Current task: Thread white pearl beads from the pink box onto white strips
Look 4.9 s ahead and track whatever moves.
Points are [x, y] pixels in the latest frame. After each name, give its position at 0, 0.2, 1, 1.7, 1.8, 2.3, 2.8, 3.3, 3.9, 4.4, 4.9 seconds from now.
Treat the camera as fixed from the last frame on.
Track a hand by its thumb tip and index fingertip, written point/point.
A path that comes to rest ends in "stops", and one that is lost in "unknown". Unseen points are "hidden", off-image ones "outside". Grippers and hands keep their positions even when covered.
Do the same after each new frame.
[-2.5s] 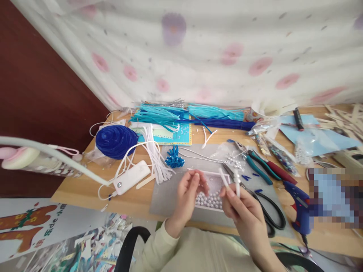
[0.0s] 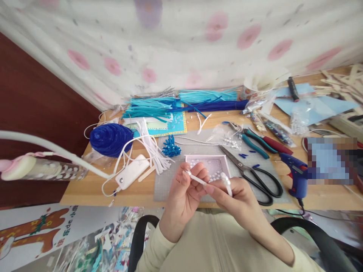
white branched strip with pearl beads: [213, 185] [214, 185] [212, 181] [216, 175] [214, 174] [221, 172] [220, 173] [222, 174] [220, 177] stops
left hand: [189, 173]/[188, 169] [188, 173]/[187, 169] [195, 176]/[194, 171] [166, 158]/[167, 158] [167, 161]/[167, 161] [174, 157]/[175, 160] [200, 160]/[200, 162] [201, 162]/[200, 163] [203, 166]/[202, 170] [207, 170]/[208, 167] [207, 170]/[208, 164]
right hand: [204, 185]/[225, 209] [205, 184]/[217, 208] [204, 183]/[213, 206] [206, 176]/[200, 190] [205, 176]/[199, 190] [210, 173]/[205, 187] [213, 175]/[213, 196] [215, 175]/[225, 201] [211, 178]/[205, 195] [212, 177]/[209, 196] [212, 177]/[211, 197]

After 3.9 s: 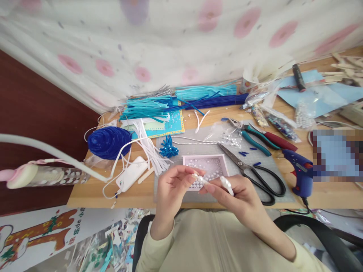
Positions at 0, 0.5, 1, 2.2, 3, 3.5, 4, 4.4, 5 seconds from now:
white branched strip with pearl beads: [213, 183] [212, 181] [212, 181] [204, 176] [206, 174] [206, 174] [204, 175] [206, 178] [207, 177]
left hand: [195, 172]/[196, 174] [199, 176]/[201, 172] [198, 176]/[201, 168] [221, 179]/[213, 168] [218, 174]/[216, 173] [217, 173]/[218, 172] [214, 174]/[206, 162] [210, 171]/[205, 171] [201, 165]/[198, 164]
right hand: [203, 185]/[199, 200] [203, 184]/[203, 202] [203, 184]/[205, 203] [214, 183]/[217, 201] [215, 185]/[221, 205] [215, 186]/[221, 205] [215, 187]/[220, 206] [211, 186]/[216, 202] [212, 185]/[219, 204]

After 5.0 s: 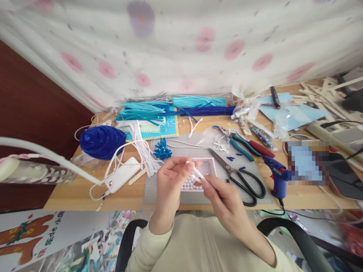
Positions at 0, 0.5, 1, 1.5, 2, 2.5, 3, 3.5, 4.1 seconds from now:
white branched strip with pearl beads: [197, 173] [199, 174] [198, 175] [201, 177] [203, 177] [202, 176] [203, 176] [205, 177] [210, 174]
left hand: [193, 161]/[190, 162] [198, 165]/[196, 164] [193, 163]/[197, 161] [195, 167]/[197, 162] [198, 164]/[198, 161] [197, 163]/[195, 160] [199, 165]/[195, 160] [202, 164]/[199, 162] [208, 162]/[202, 159]
right hand: [202, 181]/[207, 198] [203, 183]/[209, 198] [205, 184]/[207, 201] [209, 187]/[212, 204] [210, 186]/[210, 202] [210, 187]/[213, 204] [211, 187]/[214, 205] [213, 185]/[217, 203] [213, 182]/[216, 196]

